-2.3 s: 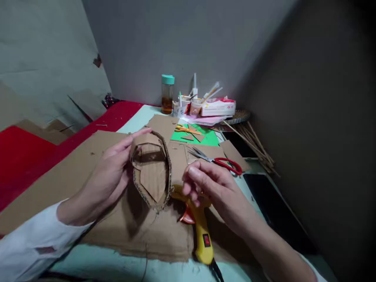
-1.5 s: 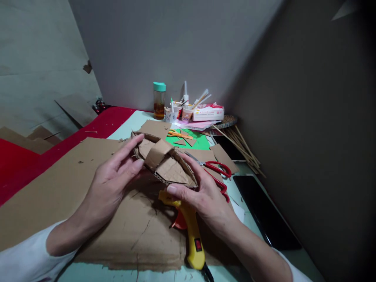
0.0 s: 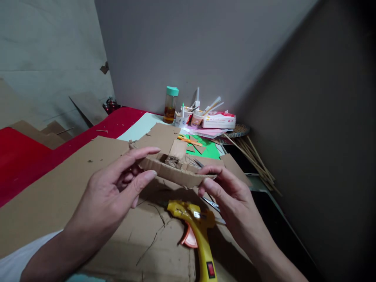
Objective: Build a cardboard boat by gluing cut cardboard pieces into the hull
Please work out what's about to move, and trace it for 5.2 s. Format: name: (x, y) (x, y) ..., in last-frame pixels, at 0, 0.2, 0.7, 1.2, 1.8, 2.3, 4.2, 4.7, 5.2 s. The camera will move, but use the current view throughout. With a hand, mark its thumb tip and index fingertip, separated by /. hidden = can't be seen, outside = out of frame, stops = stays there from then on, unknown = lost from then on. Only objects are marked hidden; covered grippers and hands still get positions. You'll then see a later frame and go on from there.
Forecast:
cardboard boat with arched strip: (174, 168) (174, 167) (161, 187) (144, 221) (144, 219) (146, 215) (160, 194) (159, 196) (164, 202)
left hand: (156, 171)/(158, 154) (149, 163)/(152, 148) (144, 152)/(142, 143) (144, 159)/(151, 157) (152, 183)/(162, 165) (155, 183)/(157, 175) unknown
right hand: (202, 178)/(199, 176) (202, 177)/(201, 176) (201, 188)/(196, 188) (204, 203)/(194, 199) (199, 207)/(190, 203) (195, 206)/(189, 202) (190, 205)/(185, 201) (185, 201)/(184, 186) (170, 206)/(180, 195)

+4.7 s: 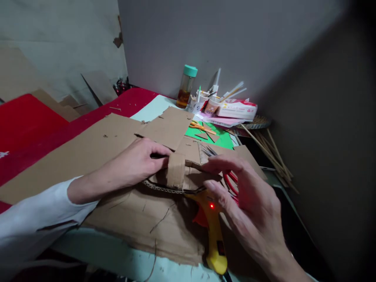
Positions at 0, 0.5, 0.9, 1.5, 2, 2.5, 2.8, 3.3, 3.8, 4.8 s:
cardboard boat with arched strip: (174, 175) (179, 181) (181, 182) (182, 186) (181, 175) (176, 171) (178, 165) (190, 160) (191, 179) (187, 157)
left hand: (177, 165)/(179, 174) (178, 168)/(173, 182) (179, 174)/(179, 182) (177, 191)/(187, 190) (181, 184)/(194, 164) (175, 179)/(191, 156) (177, 158)/(184, 147) (156, 111)/(165, 111) (206, 136)/(236, 132) (176, 145)/(189, 139)
right hand: (204, 182)/(204, 167) (188, 184)/(199, 175) (189, 187)/(195, 184) (191, 191)/(192, 186) (206, 187)/(202, 179) (201, 181)/(199, 165) (204, 175)/(201, 165) (231, 170)/(220, 157) (227, 181)/(213, 161) (201, 171)/(197, 156)

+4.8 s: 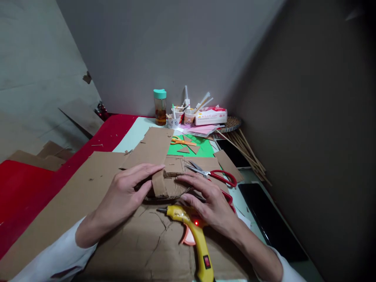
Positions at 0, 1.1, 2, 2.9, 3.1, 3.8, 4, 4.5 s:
cardboard boat with arched strip: (166, 186) (169, 178) (171, 175) (171, 180) (174, 181) stops
left hand: (154, 178)/(165, 168) (155, 180)/(156, 179) (150, 174)/(153, 171) (152, 172)/(154, 178) (165, 186)/(167, 187) (171, 184)/(169, 192) (170, 183)/(167, 193) (169, 183)/(165, 192)
right hand: (180, 195)/(176, 181) (189, 190)/(181, 180) (187, 186)/(183, 176) (198, 180)/(190, 170) (198, 180)/(189, 173) (192, 186)/(183, 183) (190, 186)/(182, 186) (189, 187)/(182, 187)

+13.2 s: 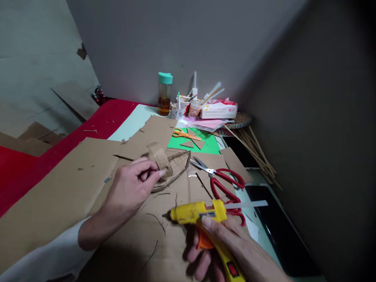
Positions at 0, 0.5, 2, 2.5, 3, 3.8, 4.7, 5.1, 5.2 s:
cardboard boat with arched strip: (164, 168) (170, 168) (184, 177) (185, 178) (183, 177) (185, 172) (182, 167) (191, 189) (195, 198)
right hand: (196, 212)/(190, 253) (210, 198)/(206, 199) (203, 192)/(201, 188) (203, 194)/(202, 191) (199, 195)/(202, 194) (199, 188)/(203, 191) (209, 186)/(210, 168) (234, 170)/(233, 156) (228, 176)/(227, 156)

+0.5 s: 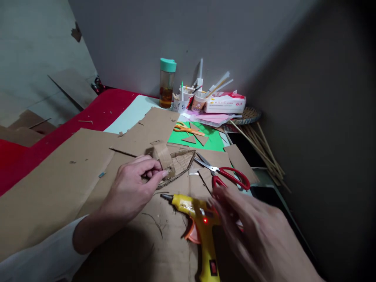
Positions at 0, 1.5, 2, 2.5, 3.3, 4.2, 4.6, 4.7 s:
cardboard boat with arched strip: (169, 165) (185, 177) (186, 178) (184, 176) (186, 171) (184, 166) (193, 192) (197, 202)
right hand: (213, 200)/(208, 200) (206, 194)/(204, 191) (206, 197)/(206, 195) (201, 197)/(205, 199) (202, 190)/(206, 194) (214, 190)/(216, 169) (243, 172)/(242, 155) (236, 178)/(236, 155)

